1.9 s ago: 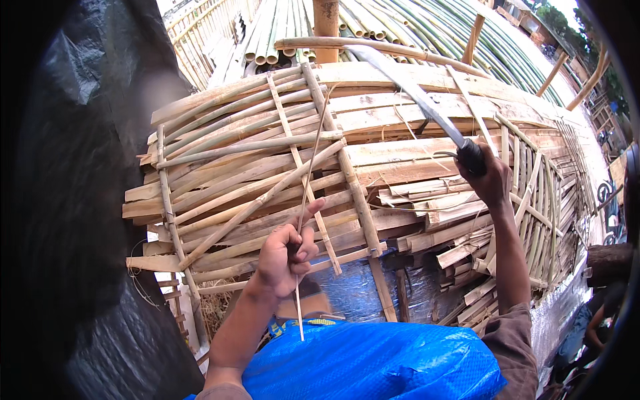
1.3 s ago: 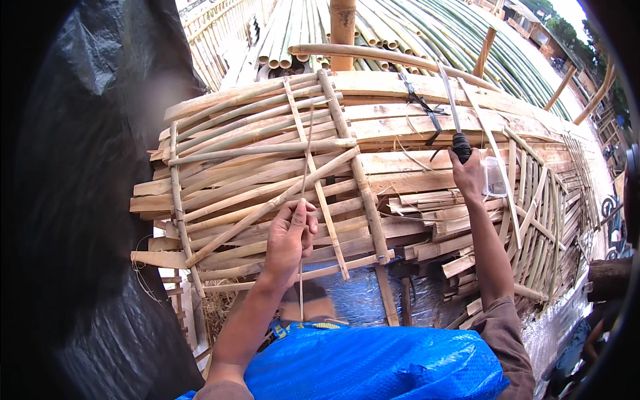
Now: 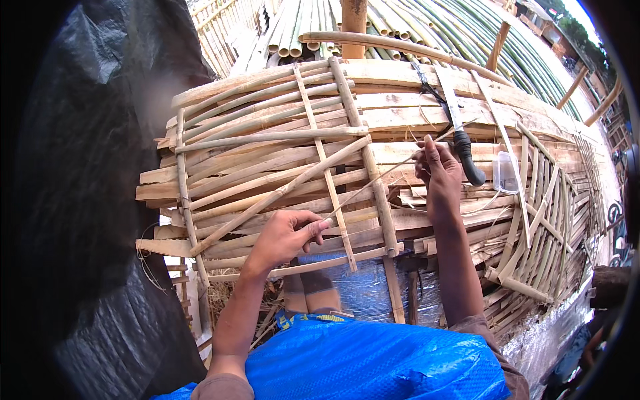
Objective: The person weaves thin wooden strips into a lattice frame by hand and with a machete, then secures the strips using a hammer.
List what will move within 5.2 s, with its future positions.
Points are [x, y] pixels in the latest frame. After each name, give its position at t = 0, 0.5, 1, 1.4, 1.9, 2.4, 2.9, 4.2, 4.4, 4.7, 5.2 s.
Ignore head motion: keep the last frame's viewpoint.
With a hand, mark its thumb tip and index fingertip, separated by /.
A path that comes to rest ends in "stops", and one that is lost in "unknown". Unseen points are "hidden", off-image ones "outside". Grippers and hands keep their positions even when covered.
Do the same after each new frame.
thin flexible bamboo tying strip: [395, 167] [358, 178] [388, 196] [395, 191] [372, 179] [388, 175] [384, 174] [385, 168] [386, 166] [377, 170] [358, 181]
left hand: [325, 223]/[325, 230] [343, 227]/[341, 223] [301, 168]/[298, 158] [304, 165]/[303, 155] [301, 163]/[299, 151] [309, 164]/[308, 155] [309, 165]/[308, 158] [313, 162]/[310, 160] [311, 161]/[307, 158] [304, 167]/[302, 167] [318, 171]/[328, 165]
right hand: [429, 141]/[417, 146] [368, 192]/[362, 185] [441, 234]/[437, 232] [442, 224]/[437, 222] [423, 203]/[416, 198] [447, 191]/[443, 189] [443, 189]/[439, 187] [418, 175]/[414, 171] [416, 174]/[412, 170] [401, 180]/[394, 173] [376, 192]/[371, 183]

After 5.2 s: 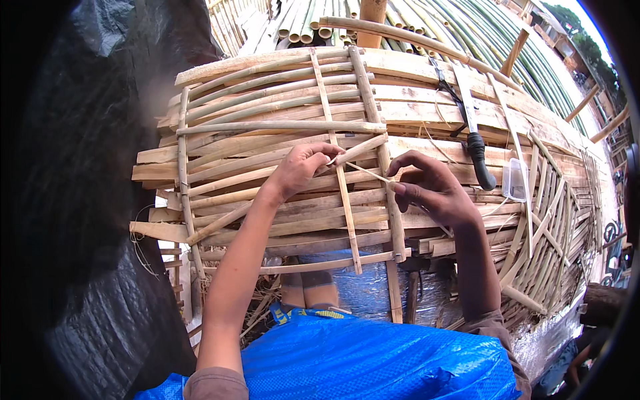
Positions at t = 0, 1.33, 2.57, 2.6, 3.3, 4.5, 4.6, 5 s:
thin flexible bamboo tying strip: [372, 174] [402, 188] [399, 189] [400, 189] [392, 205] [384, 202] stops
left hand: [329, 160]/[340, 154] [327, 149]/[321, 144] [343, 171]/[346, 161] [343, 171]/[346, 161] [345, 164]/[346, 154] [349, 163]/[338, 153] [347, 165]/[338, 145] [340, 159]/[336, 151]
right hand: [394, 188]/[388, 177] [365, 171]/[363, 180] [364, 169]/[359, 176] [364, 169]/[359, 176] [358, 188]/[359, 189] [356, 184]/[356, 183] stops

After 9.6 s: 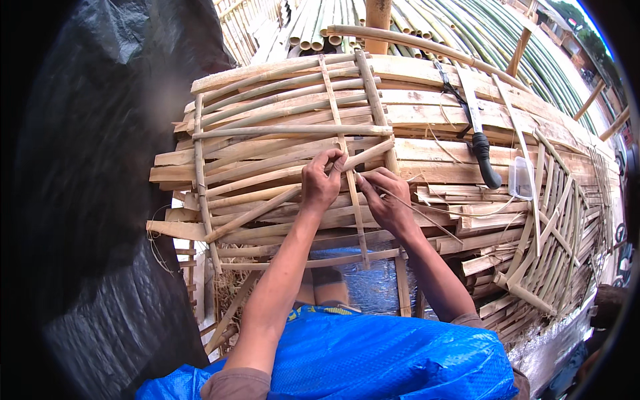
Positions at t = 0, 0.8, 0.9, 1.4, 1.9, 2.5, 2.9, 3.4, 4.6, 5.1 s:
thin flexible bamboo tying strip: [395, 197] [344, 223] [361, 212] [376, 114] [339, 97] [286, 135] [292, 152] [297, 148] [343, 165] hidden
left hand: [345, 157]/[339, 154] [342, 156]/[343, 156] [340, 155]/[341, 155] [341, 151]/[341, 149] [346, 160]/[342, 157] [350, 169]/[348, 163] [346, 163]/[342, 158] [342, 157]/[339, 155] stops
right hand: [359, 179]/[360, 178] [337, 196]/[334, 188] [336, 191]/[336, 186] [338, 145]/[344, 153] [329, 131]/[334, 141] [312, 155]/[316, 154] [320, 141]/[332, 140] [351, 193]/[356, 183] [377, 176]/[369, 157] [373, 178]/[367, 152]

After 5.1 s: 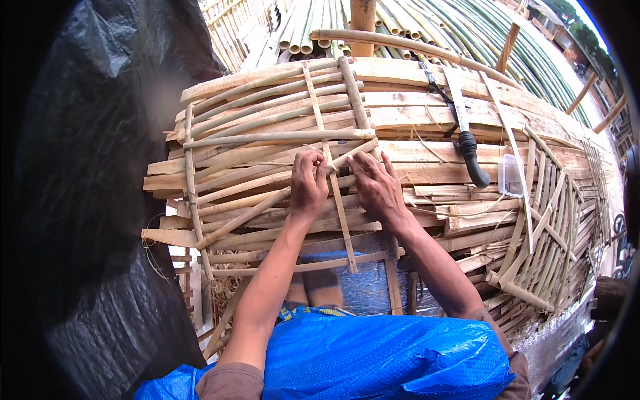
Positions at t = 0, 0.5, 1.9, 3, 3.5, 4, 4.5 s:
thin flexible bamboo tying strip: hidden hidden [392, 186] [403, 154] [421, 151] [432, 161] [513, 131]
left hand: [326, 161]/[321, 159] [328, 163]/[321, 159] [312, 154]/[302, 150] [359, 179]/[350, 156] [362, 174]/[353, 154] stops
right hand: [359, 181]/[351, 157] [358, 184]/[351, 157] [366, 164]/[367, 167] [413, 157]/[409, 151] [384, 153]/[381, 156] [393, 151]/[385, 151] [493, 133]/[486, 126]

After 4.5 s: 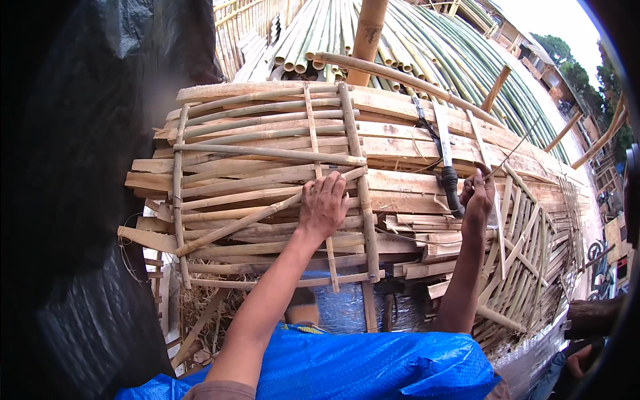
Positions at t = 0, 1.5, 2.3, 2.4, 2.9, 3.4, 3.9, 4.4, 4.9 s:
thin flexible bamboo tying strip: [495, 168] [404, 182] [392, 182] [392, 184] [385, 184] [387, 184] [372, 181] [366, 179] [365, 178]
left hand: [347, 198]/[344, 176] [346, 199]/[343, 177] [346, 200]/[343, 177] [345, 199]/[343, 177] [344, 199]/[342, 176] [343, 191]/[340, 175] [335, 180]/[337, 171] [335, 175]/[332, 166] [344, 170]/[340, 173]
right hand: [476, 169]/[470, 162] [434, 196]/[423, 200] [416, 194]/[408, 194] [418, 192]/[408, 190] [403, 189]/[400, 193] [404, 188]/[398, 184] [382, 187]/[376, 184] [375, 184]/[368, 178] [376, 182]/[374, 179]

